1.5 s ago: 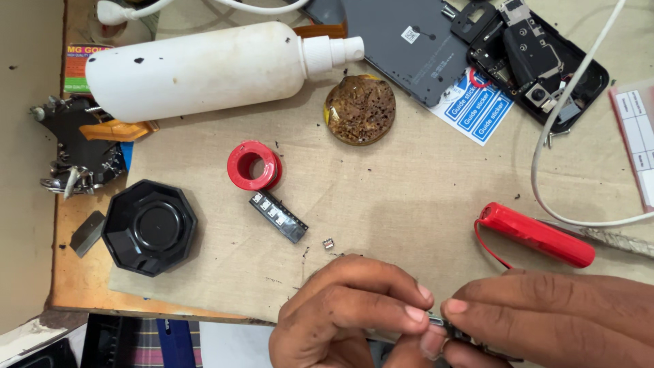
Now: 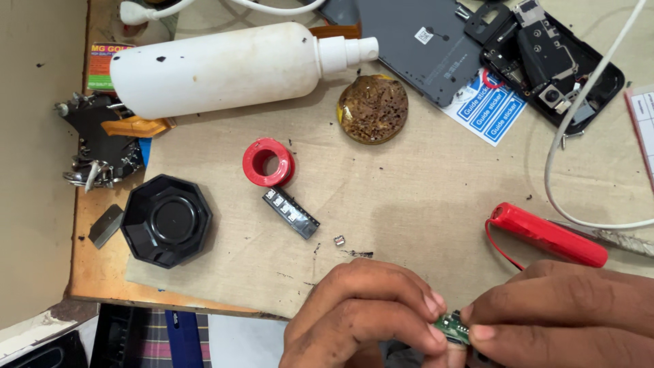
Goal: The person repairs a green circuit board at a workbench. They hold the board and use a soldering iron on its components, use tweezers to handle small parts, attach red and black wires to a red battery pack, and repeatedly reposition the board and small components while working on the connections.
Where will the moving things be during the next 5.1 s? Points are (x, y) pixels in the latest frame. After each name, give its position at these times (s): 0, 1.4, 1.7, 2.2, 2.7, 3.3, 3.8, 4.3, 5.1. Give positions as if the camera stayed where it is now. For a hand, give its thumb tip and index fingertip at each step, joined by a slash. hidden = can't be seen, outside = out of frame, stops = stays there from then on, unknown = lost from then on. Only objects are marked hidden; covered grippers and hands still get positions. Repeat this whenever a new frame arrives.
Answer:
green circuit board: (454, 329) (484, 347) (465, 353) (440, 335) (417, 317) (431, 300) (432, 303) (389, 309) (336, 297)
left hand: (468, 319)/(434, 332) (489, 346)/(421, 325) (506, 328)/(450, 314) (467, 320)/(455, 313) (449, 312)/(434, 298) (450, 300)/(440, 278) (449, 303)/(446, 279) (417, 315)/(409, 292) (330, 322)/(339, 267)
right hand: outside/(483, 330) (520, 333)/(500, 335) (538, 323)/(516, 320) (515, 326)/(497, 279) (460, 329)/(474, 298) (474, 309)/(476, 276) (454, 315)/(472, 284) (550, 269)/(547, 248) unknown

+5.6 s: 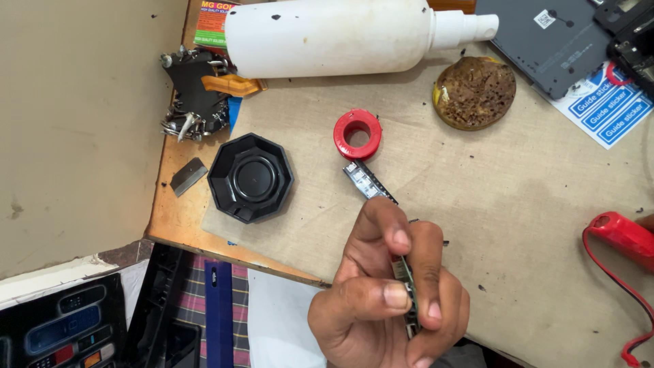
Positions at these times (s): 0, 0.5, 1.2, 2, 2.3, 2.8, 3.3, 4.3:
green circuit board: (406, 286) (441, 281) (491, 302) (511, 306) (492, 304) (477, 292) (503, 293) (510, 294)
left hand: (387, 300)/(395, 257) (449, 309)/(444, 258) (520, 310)/(503, 283) (550, 319)/(554, 294) (531, 320)/(532, 302) (506, 302)/(506, 280) (537, 304)/(541, 279) (524, 291)/(538, 271)

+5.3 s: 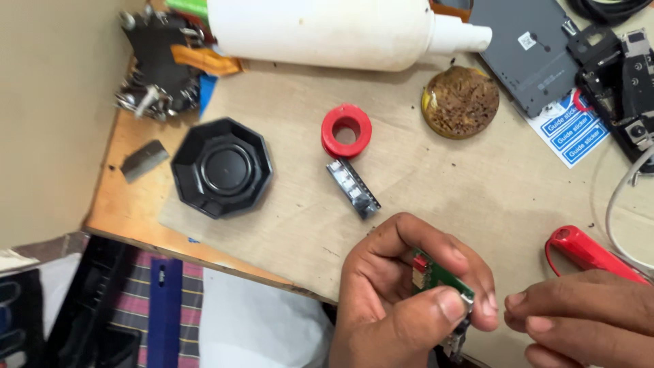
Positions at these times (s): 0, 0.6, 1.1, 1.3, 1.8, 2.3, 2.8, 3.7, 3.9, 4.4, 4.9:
green circuit board: (443, 291) (419, 311) (425, 309) (432, 318) (484, 332) (519, 329) (510, 294) (517, 287) (524, 289) (531, 289) (530, 284)
left hand: (450, 301)/(451, 270) (401, 305)/(412, 279) (421, 306)/(413, 275) (462, 322)/(430, 296) (527, 337)/(501, 313) (551, 337)/(532, 308) (537, 316)/(514, 269) (539, 307)/(516, 266) (547, 319)/(527, 278) (551, 323)/(530, 275) (554, 341)/(542, 281)
right hand: (518, 333)/(544, 314) (469, 335)/(489, 318) (476, 337)/(449, 305) (492, 357)/(475, 321) (518, 331)/(527, 316) (538, 311)/(552, 294) (530, 284)/(559, 266) (556, 277)/(537, 258) (559, 276)/(538, 265) (559, 273)/(546, 255) (536, 280)/(552, 258)

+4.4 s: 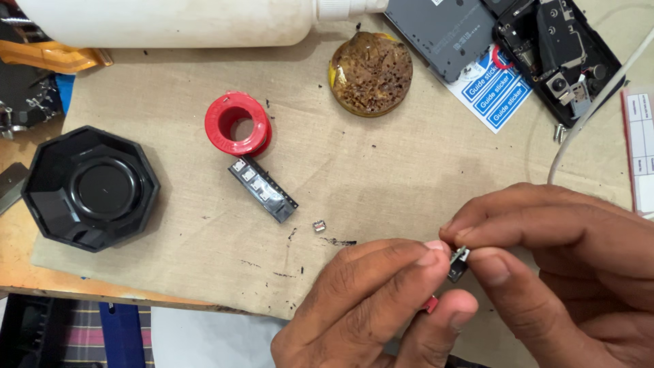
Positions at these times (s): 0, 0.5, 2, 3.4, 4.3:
green circuit board: (453, 272) (451, 266) (419, 311) (455, 293) (424, 328)
left hand: (473, 306)/(444, 261) (478, 326)/(455, 267) (418, 302)/(414, 287) (443, 345)/(442, 331) (435, 321)/(417, 328)
right hand: (482, 249)/(468, 231) (461, 259)/(473, 234) (463, 319)/(457, 288) (449, 334)/(454, 311) (435, 347)/(441, 340)

